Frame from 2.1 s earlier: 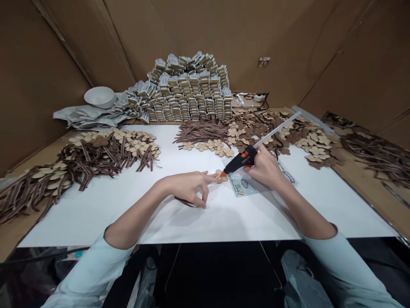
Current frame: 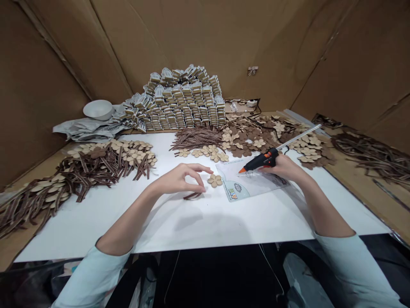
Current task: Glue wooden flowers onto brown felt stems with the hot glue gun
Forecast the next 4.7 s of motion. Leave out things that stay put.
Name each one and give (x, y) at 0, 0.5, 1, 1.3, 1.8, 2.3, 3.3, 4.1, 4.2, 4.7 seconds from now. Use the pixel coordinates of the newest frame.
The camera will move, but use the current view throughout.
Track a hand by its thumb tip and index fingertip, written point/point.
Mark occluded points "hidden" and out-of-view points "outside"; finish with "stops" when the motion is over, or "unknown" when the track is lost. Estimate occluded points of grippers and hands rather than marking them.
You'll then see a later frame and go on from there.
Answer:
brown felt stem strips: (193, 195) (198, 185) (199, 187) (204, 189) (207, 190) (204, 191) stops
left hand: (206, 191)/(205, 194) (209, 174)/(206, 176) (210, 174)/(206, 176) (213, 176)/(211, 178) (208, 173)/(209, 173) (210, 184)/(207, 165) (213, 184)/(212, 187) (214, 185)/(211, 190) stops
right hand: (259, 169)/(261, 166) (261, 172)/(259, 167) (291, 175)/(296, 170) (220, 179)/(218, 174) (205, 179)/(205, 173) (206, 179)/(206, 170) (212, 173)/(213, 176) (215, 177)/(217, 183) stops

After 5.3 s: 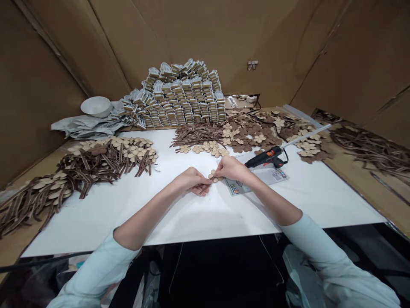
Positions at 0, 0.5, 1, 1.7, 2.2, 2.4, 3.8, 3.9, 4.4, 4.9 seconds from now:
light wooden flower: (215, 176) (213, 176) (213, 170) (210, 167) (213, 168) (215, 167) (216, 167) (217, 167) (217, 169) (215, 174)
brown felt stem strips: (204, 186) (204, 185) (202, 181) (198, 178) (202, 177) (203, 176) (207, 177) (207, 177) (208, 180) (204, 185)
left hand: (217, 183)/(210, 188) (218, 184)/(207, 188) (210, 177)/(206, 183) (207, 174)/(200, 182) (205, 173)/(205, 175) (204, 172)/(204, 174) (209, 173)/(208, 175) (208, 174)/(206, 176) (208, 174)/(208, 175) (213, 171)/(210, 176)
right hand: (215, 176)/(218, 178) (213, 175)/(217, 176) (212, 167)/(214, 162) (211, 169)/(212, 159) (212, 169)/(214, 158) (212, 169)/(219, 159) (216, 168)/(224, 155) (216, 167)/(224, 155) (216, 169)/(223, 158) (213, 174)/(219, 164)

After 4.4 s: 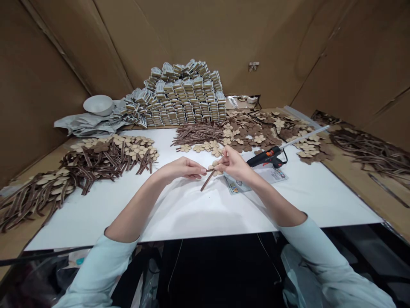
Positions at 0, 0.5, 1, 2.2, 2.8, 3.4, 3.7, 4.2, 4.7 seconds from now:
light wooden flower: (217, 168) (215, 173) (213, 174) (212, 171) (212, 170) (210, 170) (179, 147) hidden hidden
brown felt stem strips: (208, 179) (204, 184) (204, 186) (200, 182) (200, 181) (205, 183) (179, 162) hidden hidden
left hand: (208, 172)/(208, 174) (213, 170)/(210, 175) (210, 183)/(207, 174) (209, 168)/(209, 170) (208, 168)/(209, 170) (209, 170)/(210, 172) (173, 147)/(176, 148) (164, 145)/(165, 143) (186, 146)/(184, 152)
right hand: (216, 168)/(223, 157) (213, 173)/(219, 163) (213, 174)/(217, 163) (210, 178)/(208, 161) (214, 174)/(209, 165) (213, 171)/(215, 164) (208, 169)/(209, 159) (210, 167)/(210, 164) (207, 169)/(206, 170)

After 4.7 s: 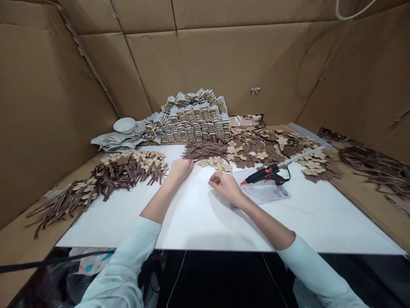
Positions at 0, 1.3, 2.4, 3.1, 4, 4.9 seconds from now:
brown felt stem strips: hidden (201, 151) (216, 181) (215, 183) (217, 185) (218, 189)
left hand: (193, 161)/(191, 166) (199, 153)/(199, 141) (219, 173)/(221, 175) (217, 168)/(217, 175) (221, 171)/(220, 176) (224, 182)/(223, 180)
right hand: (211, 184)/(209, 184) (203, 150)/(201, 154) (218, 174)/(217, 172) (216, 183)/(218, 175) (215, 175)/(215, 171) (218, 176)/(216, 176)

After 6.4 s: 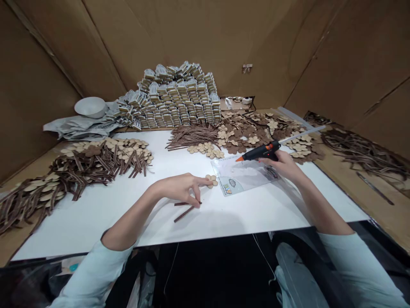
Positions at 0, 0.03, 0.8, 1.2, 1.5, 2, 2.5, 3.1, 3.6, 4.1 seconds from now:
black and orange hot glue gun: (259, 151) (260, 150) (232, 158) (232, 158) (231, 158) (230, 159) (231, 159) (230, 160) (251, 145) (250, 157)
left hand: (200, 208)/(201, 209) (200, 207)/(201, 208) (197, 215)/(200, 215) (197, 214)/(200, 213) (198, 214)/(201, 214) (198, 215)/(201, 214) (197, 216)/(201, 215) (198, 215)/(201, 215) (200, 216)/(203, 214) (199, 210)/(205, 208)
right hand: (259, 159)/(260, 159) (259, 158)/(259, 158) (238, 163)/(240, 162) (238, 163)/(241, 163) (236, 165)/(240, 163) (235, 166)/(239, 163) (234, 165)/(238, 161) (235, 165)/(238, 156) (251, 149)/(257, 143) (250, 160)/(251, 160)

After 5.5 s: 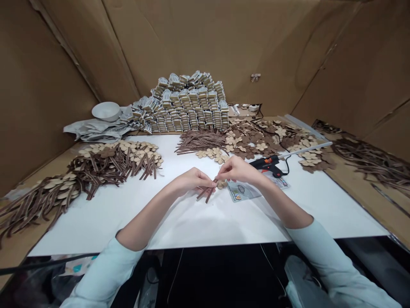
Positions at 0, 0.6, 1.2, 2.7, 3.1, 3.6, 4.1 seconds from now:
right hand: (218, 178)/(218, 181) (220, 179)/(222, 183) (221, 181)/(223, 184) (217, 179)/(218, 174) (218, 180)/(219, 173) (218, 179)/(219, 171) (218, 178)/(220, 170)

